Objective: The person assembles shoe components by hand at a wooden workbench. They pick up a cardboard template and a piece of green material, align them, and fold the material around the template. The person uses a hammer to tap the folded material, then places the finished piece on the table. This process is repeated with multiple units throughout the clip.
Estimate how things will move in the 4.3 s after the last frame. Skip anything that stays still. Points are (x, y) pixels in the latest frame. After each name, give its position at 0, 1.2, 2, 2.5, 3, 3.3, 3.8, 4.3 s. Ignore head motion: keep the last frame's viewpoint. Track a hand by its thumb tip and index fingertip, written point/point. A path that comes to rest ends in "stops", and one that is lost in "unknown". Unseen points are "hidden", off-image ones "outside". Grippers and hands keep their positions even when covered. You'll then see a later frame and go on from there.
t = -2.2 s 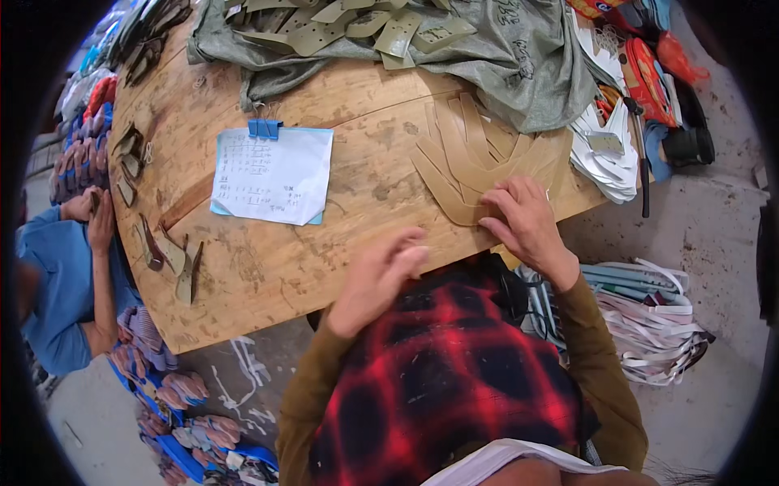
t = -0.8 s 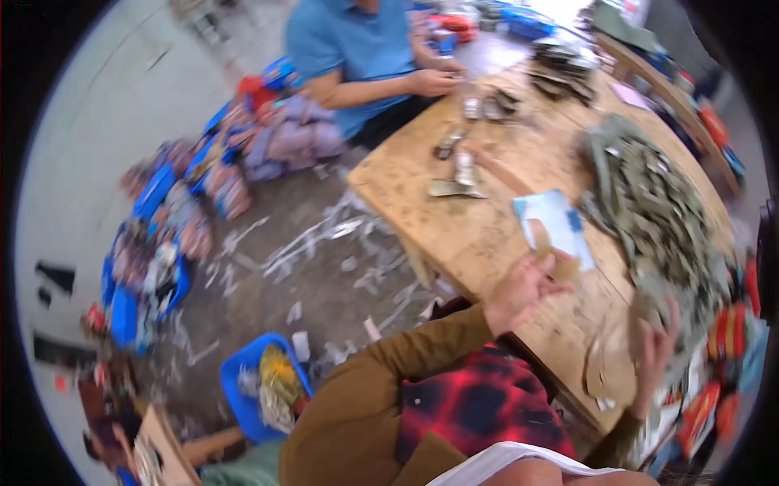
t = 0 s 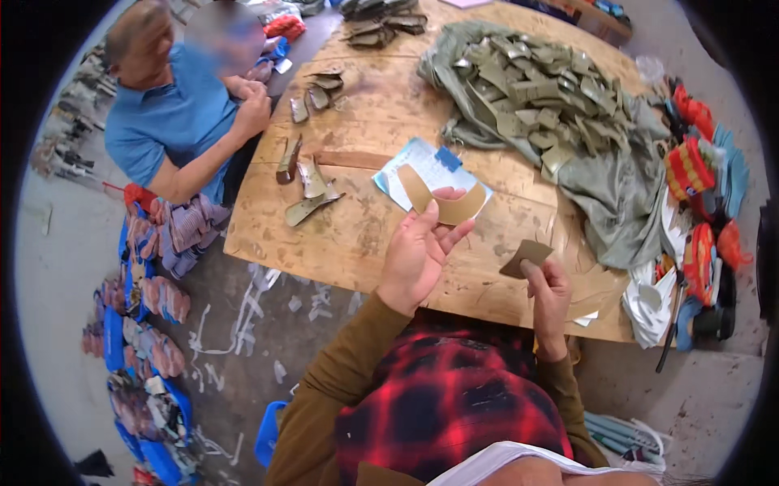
tan V-shaped cardboard template: (446, 210) (462, 233) (470, 229) (509, 244) (511, 248) (508, 245) (492, 234) (475, 223)
olive green perforated shoe piece: (526, 258) (510, 245) (505, 262) (479, 274) (467, 267) (470, 261) (473, 265) (452, 269)
left hand: (429, 200)/(449, 189) (457, 229)/(481, 225) (459, 218)/(480, 216) (465, 253)/(471, 241) (452, 258)/(465, 248) (465, 246)/(479, 238) (476, 219)/(478, 237) (457, 254)/(465, 228)
right hand: (526, 268)/(525, 258) (496, 254)/(501, 228) (497, 263)/(504, 243) (492, 278)/(494, 265) (483, 275)/(486, 266) (482, 273)/(483, 253) (475, 282)/(476, 256) (487, 253)/(486, 231)

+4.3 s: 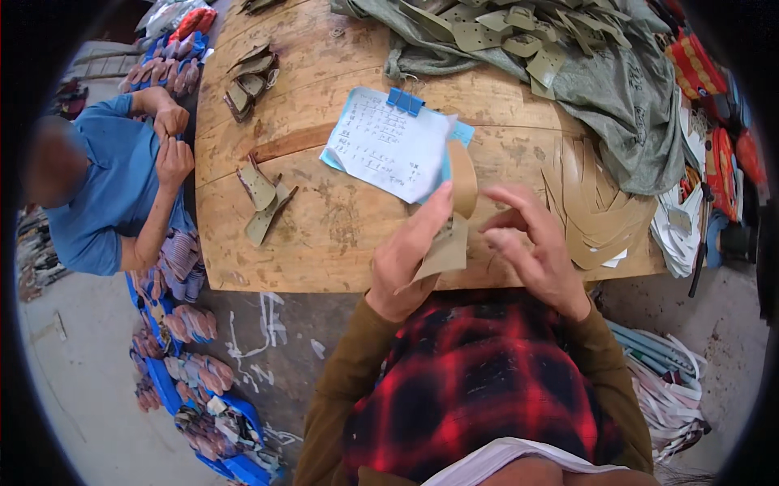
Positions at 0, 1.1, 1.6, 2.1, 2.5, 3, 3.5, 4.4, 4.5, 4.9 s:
tan V-shaped cardboard template: (461, 182) (501, 221) (443, 218) hidden hidden hidden hidden hidden hidden hidden
olive green perforated shoe piece: (446, 249) (479, 241) (467, 219) (378, 209) (272, 119) stops
tan V-shaped cardboard template: hidden hidden hidden hidden (592, 220) (592, 220) (586, 201) (579, 199) (573, 203) (465, 194)
left hand: (447, 237)/(448, 204) (459, 235)/(458, 232) (472, 244)/(471, 225) (386, 226)/(387, 222) (366, 194)/(352, 158) (544, 246)/(543, 229) (564, 202)/(569, 212) (560, 215)/(556, 220) (563, 210)/(562, 220) (427, 181)/(462, 181)
right hand: (484, 232)/(477, 199) (502, 219)/(486, 212) (512, 207)/(491, 209) (575, 178)/(569, 186) (588, 225)/(597, 219) (602, 207)/(611, 208) (591, 197)/(600, 194) (583, 225)/(595, 220) (579, 237)/(584, 230) (573, 73)/(547, 52)

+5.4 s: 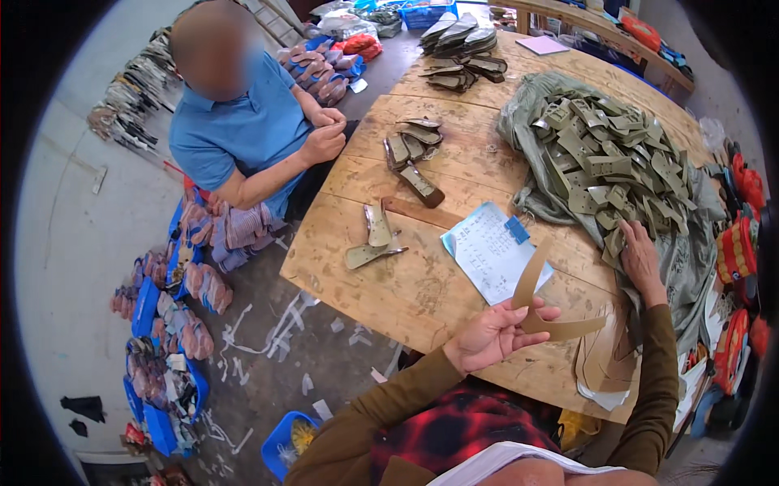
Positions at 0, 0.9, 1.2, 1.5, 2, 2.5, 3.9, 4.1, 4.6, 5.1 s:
tan V-shaped cardboard template: (533, 318) (514, 323) (510, 321) (513, 325) (492, 304) (486, 294) (524, 321) (525, 320) (529, 313) (577, 338)
olive green perforated shoe piece: hidden hidden hidden (612, 220) (623, 255) (524, 323) (558, 342) (558, 343) (548, 359) (541, 359)
left hand: (520, 306)/(541, 301) (491, 300)/(514, 305) (491, 297)/(520, 300) (496, 299)/(522, 302) (476, 285)/(506, 278) (469, 280)/(491, 271) (523, 325)/(546, 326) (524, 326)/(547, 327) (530, 325)/(543, 329) (526, 349)/(535, 341)
right hand: (632, 246)/(624, 221) (632, 244)/(631, 216) (631, 262)/(630, 231) (615, 251)/(615, 235) (636, 254)/(623, 250) (536, 342)/(545, 322) (544, 355)/(551, 327) (545, 354)/(552, 328) (544, 371)/(554, 352) (541, 373)/(546, 358)

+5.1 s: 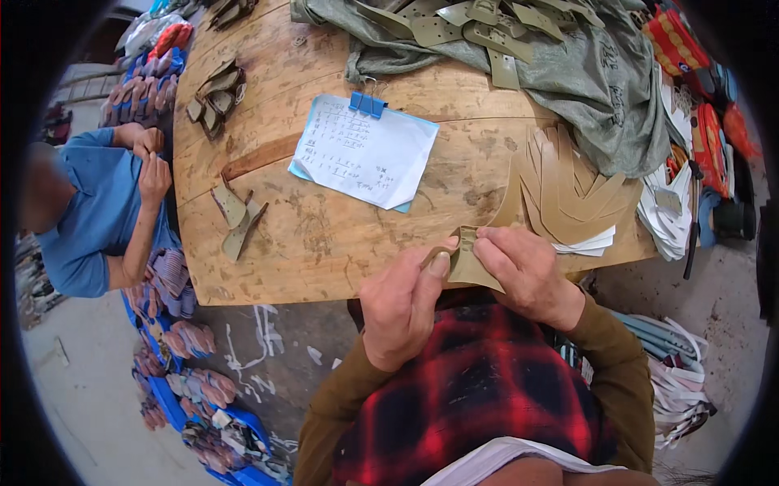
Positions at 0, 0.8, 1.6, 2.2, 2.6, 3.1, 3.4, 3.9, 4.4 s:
tan V-shaped cardboard template: (506, 209) (439, 211) (414, 240) (466, 211) (474, 214) (444, 226) (427, 232) hidden hidden
olive green perforated shoe piece: (467, 259) (459, 249) (439, 243) (430, 268) (448, 260) (455, 248) (453, 229) (410, 223) (266, 193)
left hand: (440, 256)/(447, 239) (432, 241)/(449, 224) (454, 254)/(460, 218) (450, 272)/(419, 254) (436, 251)/(428, 251) (447, 245)/(441, 238) (452, 244)/(438, 228) (394, 230)/(388, 219) (401, 228)/(399, 204)
right hand: (485, 264)/(479, 248) (462, 276)/(449, 235) (458, 261)/(450, 231) (446, 223)/(436, 226) (458, 230)/(448, 228) (494, 230)/(469, 227) (482, 219)/(465, 222) (526, 185)/(515, 196) (564, 231)/(574, 222)

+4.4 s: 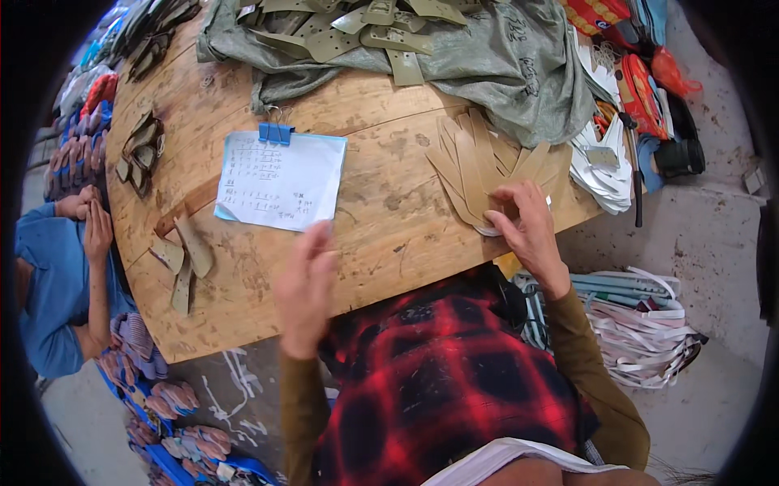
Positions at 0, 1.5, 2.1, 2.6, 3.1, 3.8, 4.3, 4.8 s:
tan V-shaped cardboard template: (484, 194) (369, 224) (341, 217) (342, 219) (330, 223) (413, 186) (406, 202) (379, 198)
olive green perforated shoe piece: hidden (405, 132) (392, 217) (393, 222) (396, 262) (376, 256) (366, 252) (366, 252)
left hand: (326, 250)/(320, 227) (326, 222)/(357, 196) (338, 237)/(365, 205) (340, 240)/(367, 210) (332, 238)/(353, 225) (335, 271)/(345, 248) (318, 257)/(349, 222) (333, 209)/(341, 238)
right hand: (494, 213)/(502, 201) (431, 139)/(416, 126) (395, 244)/(378, 212) (393, 244)/(371, 213) (411, 258)/(398, 244) (397, 254)/(390, 243) (379, 268)/(358, 241) (379, 278)/(351, 243)

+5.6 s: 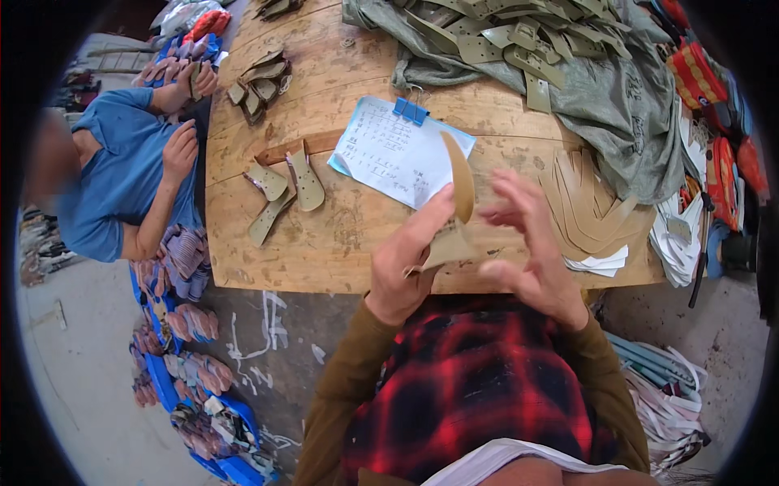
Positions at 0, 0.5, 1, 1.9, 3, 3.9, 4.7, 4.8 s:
tan V-shaped cardboard template: (461, 182) (504, 221) (498, 225) (449, 229) hidden hidden hidden hidden
olive green perforated shoe piece: (448, 247) (456, 269) (473, 249) (468, 243) (277, 204) stops
tan V-shaped cardboard template: hidden hidden hidden hidden (632, 212) (431, 202) (305, 227) (305, 227)
left hand: (450, 238)/(450, 204) (456, 259)/(448, 247) (456, 246)/(453, 235) (478, 259)/(480, 242) (408, 234)/(408, 209) (404, 203)/(429, 185) (228, 156)/(238, 144) (213, 142)/(226, 137)
right hand: (483, 245)/(490, 190) (485, 231)/(471, 230) (494, 231)/(478, 223) (487, 234)/(477, 235) (617, 225)/(617, 218) (539, 75)/(546, 59) (686, 200)/(683, 193) (683, 207)/(680, 200)

